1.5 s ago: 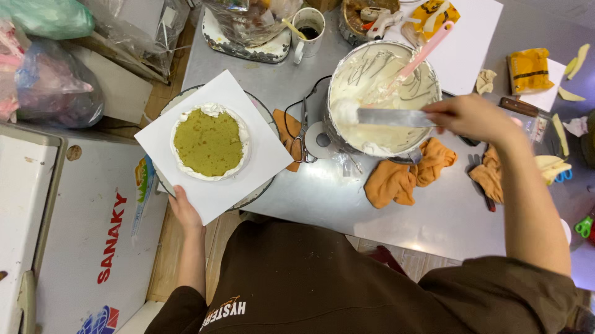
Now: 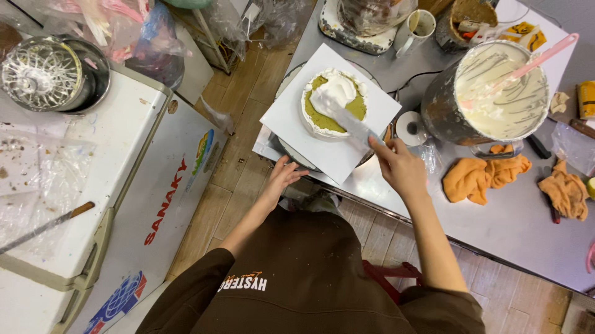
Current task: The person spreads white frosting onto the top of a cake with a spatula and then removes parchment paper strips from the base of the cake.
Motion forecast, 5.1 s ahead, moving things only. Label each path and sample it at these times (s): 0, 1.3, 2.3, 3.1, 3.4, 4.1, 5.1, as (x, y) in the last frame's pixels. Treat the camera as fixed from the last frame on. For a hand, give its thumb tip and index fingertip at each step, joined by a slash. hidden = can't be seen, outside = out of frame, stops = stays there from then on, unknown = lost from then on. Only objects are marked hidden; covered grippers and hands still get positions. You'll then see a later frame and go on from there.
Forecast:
metal icing spatula with pink handle: (361, 132) (390, 115) (364, 118) (361, 124) (367, 123) (373, 141) (369, 138)
left hand: (293, 163)/(288, 155) (252, 139)/(271, 138) (244, 144)/(274, 142) (231, 149)/(264, 134) (233, 144)/(266, 132) (252, 150)/(290, 149) (238, 139)/(270, 132)
right hand: (380, 154)/(372, 141) (413, 138)/(406, 124) (390, 137)/(381, 124) (385, 142)/(377, 130) (389, 144)/(382, 132) (396, 159)/(391, 145) (391, 162)/(387, 146)

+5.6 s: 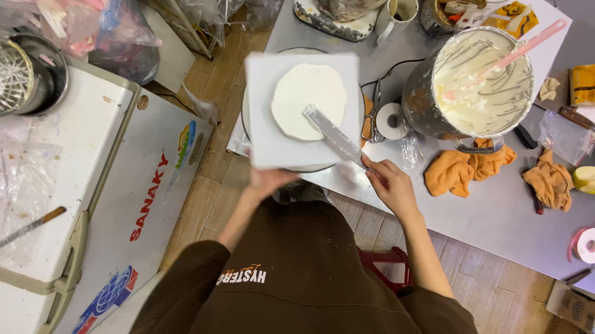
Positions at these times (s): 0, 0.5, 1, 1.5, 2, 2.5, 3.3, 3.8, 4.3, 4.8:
metal icing spatula with pink handle: (346, 147) (329, 162) (324, 159) (465, 158) (578, 155) (489, 92) (486, 84) (427, 116) (367, 139) (350, 142)
round cake on square white board: (308, 103) (305, 111) (309, 108) (294, 106) (281, 105) (282, 113) (285, 120) (306, 109) (315, 107) (315, 102)
round cake turntable: (303, 110) (304, 112) (302, 113) (291, 111) (282, 108) (285, 113) (288, 118) (302, 111) (309, 112) (307, 107)
left hand: (245, 150)/(279, 145) (214, 148)/(255, 134) (239, 153)/(280, 152) (266, 162)/(267, 153) (265, 165)/(272, 155) (267, 163)/(264, 155) (258, 159)/(260, 151) (265, 158)/(266, 147) (266, 152)/(271, 141) (272, 154)/(273, 141)
right hand: (367, 174)/(364, 158) (355, 183)/(350, 169) (349, 181)/(344, 168) (452, 191)/(460, 176) outside (507, 96)/(503, 97) (496, 86)/(494, 87) (461, 151)/(452, 127) (386, 172)/(384, 156) (369, 176)/(366, 163)

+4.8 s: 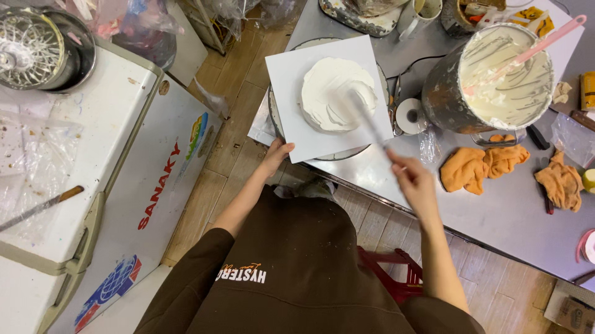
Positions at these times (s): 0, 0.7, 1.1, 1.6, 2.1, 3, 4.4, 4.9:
metal icing spatula with pink handle: (376, 133) (390, 137) (392, 126) (361, 130) (365, 138) (364, 137) (589, 131) (534, 90)
round cake on square white board: (337, 96) (338, 97) (332, 93) (330, 98) (334, 96) (328, 99) (302, 98) (300, 97)
round cake turntable: (328, 100) (329, 104) (326, 104) (328, 105) (325, 103) (320, 103) (305, 102) (305, 101)
left hand: (292, 144)/(290, 133) (320, 182)/(324, 167) (243, 123)/(272, 117) (238, 136)/(276, 127) (251, 136)/(287, 134) (269, 137)/(305, 146) (256, 131)/(274, 130) (251, 143)/(271, 134)
right hand: (392, 168)/(390, 154) (406, 170)/(407, 156) (404, 158)/(408, 145) (378, 159)/(379, 145) (381, 169)/(382, 154) (379, 165)/(380, 151) outside (548, 92)/(542, 88)

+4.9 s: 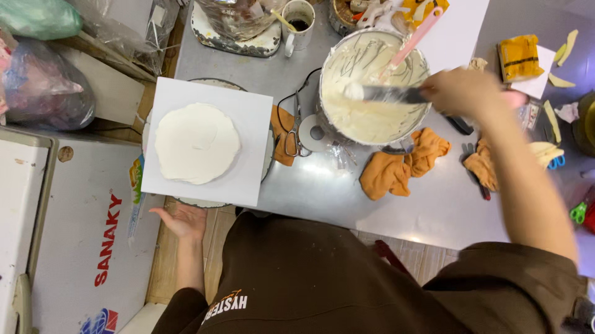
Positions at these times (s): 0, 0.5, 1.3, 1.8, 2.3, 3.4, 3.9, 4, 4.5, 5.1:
metal icing spatula with pink handle: (416, 95) (399, 94) (428, 92) (185, 206) (149, 191) (162, 176) (161, 181) (184, 194) (179, 195) (183, 192)
round cake on square white board: (198, 143) (198, 143) (216, 141) (236, 116) (255, 112) (254, 114) (255, 121) (255, 121) (247, 117) (249, 116)
round cake turntable: (208, 144) (208, 144) (222, 145) (235, 132) (252, 125) (249, 128) (249, 128) (249, 127) (245, 130) (243, 129)
left hand: (149, 211)/(184, 187) (155, 215)/(188, 189) (241, 206)/(246, 201) (205, 199)/(205, 184) (196, 171)/(205, 166) (220, 189)/(220, 174) (251, 204)/(259, 188) (256, 202)/(262, 186) (201, 189)/(207, 176) (208, 189)/(214, 178)
right hand: (427, 96)/(425, 90) (407, 93)/(405, 92) (453, 101)/(445, 93) (207, 209)/(193, 202) (166, 180)/(160, 178) (183, 164)/(175, 162) (173, 170)/(166, 167) (191, 179)/(192, 175) (194, 181)/(196, 180) (190, 174)/(191, 174)

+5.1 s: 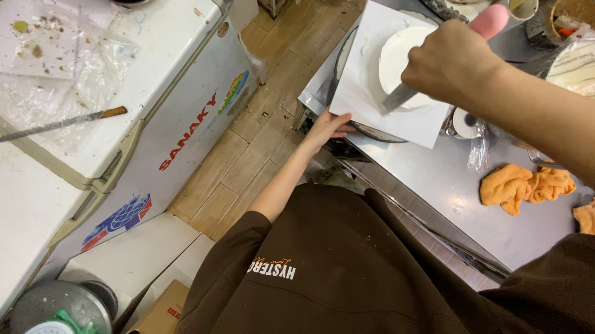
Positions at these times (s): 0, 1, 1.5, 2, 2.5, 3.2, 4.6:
metal icing spatula with pink handle: (406, 91) (387, 77) (472, 31) outside outside (469, 63) (370, 99)
round cake on square white board: (409, 70) (404, 76) (387, 82) (371, 86) (364, 91) (381, 87) (389, 89)
round cake turntable: (395, 79) (391, 82) (380, 89) (375, 88) (368, 93) (379, 91) (380, 92)
left hand: (349, 114)/(347, 109) (335, 100)/(328, 85) (314, 79)/(307, 69) (333, 100)/(323, 94) (327, 100)/(317, 95) (330, 120)/(314, 97) (373, 160)/(370, 149)
right hand: (436, 76)/(441, 75) (419, 67)/(422, 65) (520, 51)/(508, 46) outside outside (524, 87)/(475, 64) (401, 83)/(397, 80)

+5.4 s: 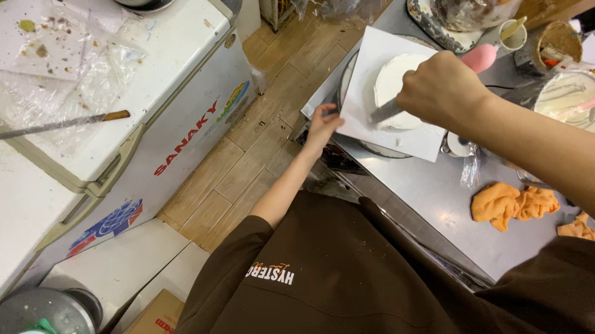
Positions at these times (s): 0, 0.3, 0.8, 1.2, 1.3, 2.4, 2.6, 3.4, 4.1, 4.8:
metal icing spatula with pink handle: (394, 108) (396, 97) (396, 110) (400, 115) (405, 120) (456, 80) (460, 75) (473, 88) outside (485, 221)
round cake on square white board: (404, 92) (403, 90) (403, 85) (402, 82) (406, 85) (393, 81) (395, 81) (397, 87) (400, 86) (395, 91)
left hand: (342, 121)/(334, 107) (342, 124)/(344, 127) (327, 110)/(338, 115) (321, 113)/(350, 122) (321, 111)/(342, 116) (292, 100)/(324, 96) (295, 100)/(330, 103) (298, 107)/(325, 106) (318, 110)/(339, 114) (290, 82)/(310, 75)
right hand: (430, 100)/(436, 101) (427, 93)/(431, 93) (434, 97)/(441, 100) (445, 105)/(447, 106) (449, 110)/(450, 111) (441, 112)/(441, 111) (439, 109)/(440, 110) (448, 121)/(448, 122) outside (468, 247)/(489, 235)

